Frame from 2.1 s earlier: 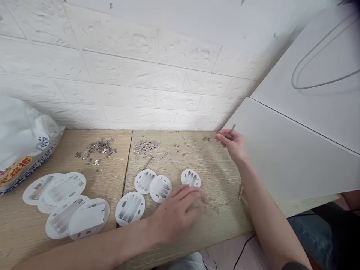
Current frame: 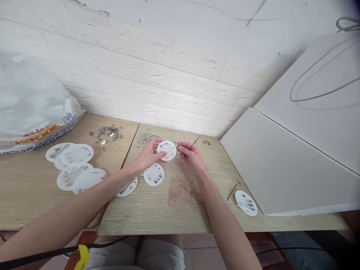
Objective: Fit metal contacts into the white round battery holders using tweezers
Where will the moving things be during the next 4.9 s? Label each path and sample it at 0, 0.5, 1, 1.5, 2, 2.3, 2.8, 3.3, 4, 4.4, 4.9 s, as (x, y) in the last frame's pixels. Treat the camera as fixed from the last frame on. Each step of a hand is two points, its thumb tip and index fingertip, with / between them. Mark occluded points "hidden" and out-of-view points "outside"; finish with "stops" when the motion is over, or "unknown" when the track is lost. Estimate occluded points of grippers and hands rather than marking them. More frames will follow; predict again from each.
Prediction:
white round battery holder: (166, 151) (164, 151) (163, 150) (162, 150) (162, 153) (162, 154) (164, 150) (167, 155) (166, 160) stops
thin metal tweezers tool: (192, 146) (191, 148) (189, 147) (186, 148) (180, 154) (179, 155) (188, 148) (183, 153) (185, 146) (182, 149) (179, 152)
small metal contact: (177, 143) (176, 145) (173, 147) (171, 148) (167, 151) (166, 152) (175, 144) (172, 147) (170, 148) stops
left hand: (170, 152)/(165, 144) (169, 152)/(167, 144) (167, 147)/(167, 148) (163, 148)/(168, 148) (159, 150)/(168, 151) (160, 151)/(168, 152) (165, 150)/(167, 144) (169, 153)/(171, 147) (170, 151)/(171, 152) (170, 148)/(171, 150) (170, 148)/(170, 151)
right hand: (179, 147)/(178, 144) (178, 148)/(177, 146) (174, 148)/(175, 148) (172, 149)/(172, 149) (168, 151)/(169, 154) (167, 153)/(169, 156) (175, 146)/(176, 147) (174, 149)/(174, 151) (170, 152)/(173, 151) stops

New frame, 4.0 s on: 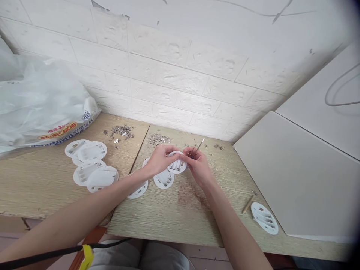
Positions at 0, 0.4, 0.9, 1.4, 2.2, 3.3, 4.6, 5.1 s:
thin metal tweezers tool: (197, 149) (194, 153) (191, 155) (200, 150) (198, 149) (190, 151) stops

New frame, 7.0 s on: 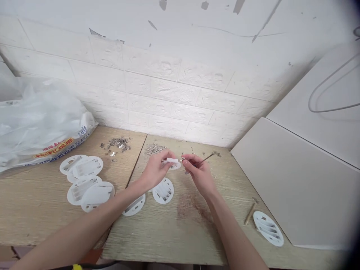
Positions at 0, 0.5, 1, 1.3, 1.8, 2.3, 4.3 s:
white round battery holder: (173, 163) (170, 164) (169, 166) (169, 167) (167, 169) (173, 164) (174, 172)
thin metal tweezers tool: (201, 162) (198, 165) (194, 167) (193, 168) (190, 170) (203, 166) (191, 168)
small metal contact: (182, 157) (178, 162) (176, 164) (174, 165) (179, 161) (183, 158) (178, 162)
left hand: (173, 163)/(176, 161) (171, 163)/(176, 165) (167, 164)/(177, 166) (169, 164)/(176, 166) (168, 164)/(175, 169) (168, 163)/(175, 162) (177, 163)/(175, 169)
right hand: (183, 160)/(182, 157) (180, 164)/(179, 162) (177, 167)/(176, 165) (176, 168)/(175, 166) (173, 170)/(173, 172) (183, 161)/(183, 160) (180, 163)/(179, 163)

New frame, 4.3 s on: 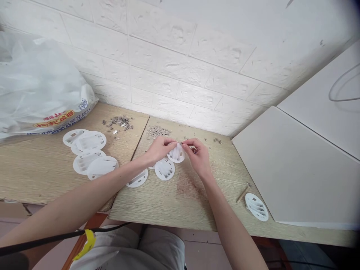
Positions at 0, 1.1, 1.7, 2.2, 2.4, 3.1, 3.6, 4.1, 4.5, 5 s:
thin metal tweezers tool: (194, 150) (197, 148) (197, 149) (198, 148) (200, 147) (201, 147) (199, 149) (200, 149) (191, 151) (190, 151)
left hand: (180, 144)/(177, 150) (180, 146)/(181, 150) (179, 148)/(178, 152) (180, 147)/(181, 147) (179, 147)/(182, 143) (180, 148)/(180, 146) stops

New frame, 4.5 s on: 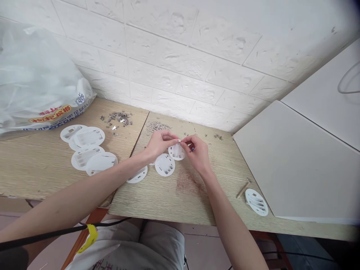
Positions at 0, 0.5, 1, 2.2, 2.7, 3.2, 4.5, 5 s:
thin metal tweezers tool: (191, 147) (190, 147) (196, 146) (201, 145) (193, 147) (196, 147) (196, 146) (193, 146)

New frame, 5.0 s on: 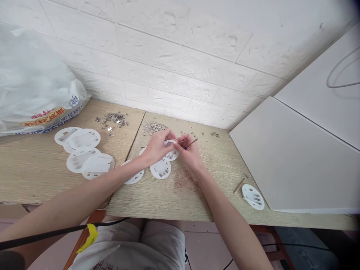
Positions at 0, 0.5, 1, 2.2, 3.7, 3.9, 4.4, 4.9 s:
white round battery holder: (172, 150) (171, 148) (172, 149) (176, 146) (165, 144) (166, 144) (169, 139) (169, 139)
thin metal tweezers tool: (190, 144) (195, 144) (196, 144) (190, 145) (202, 143) (197, 144) stops
small metal contact: hidden hidden hidden hidden (183, 138) (177, 141) stops
left hand: (173, 144)/(175, 140) (176, 139)/(175, 140) (179, 139)/(176, 142) (181, 140)/(182, 141) (175, 132)/(171, 139) (174, 131)/(171, 141) (168, 126)/(171, 130) (168, 130)/(170, 132)
right hand: (174, 144)/(179, 142) (176, 141)/(180, 141) (178, 140)/(179, 140) (179, 140)/(178, 139) (184, 138)/(184, 136) (178, 142)/(177, 140) stops

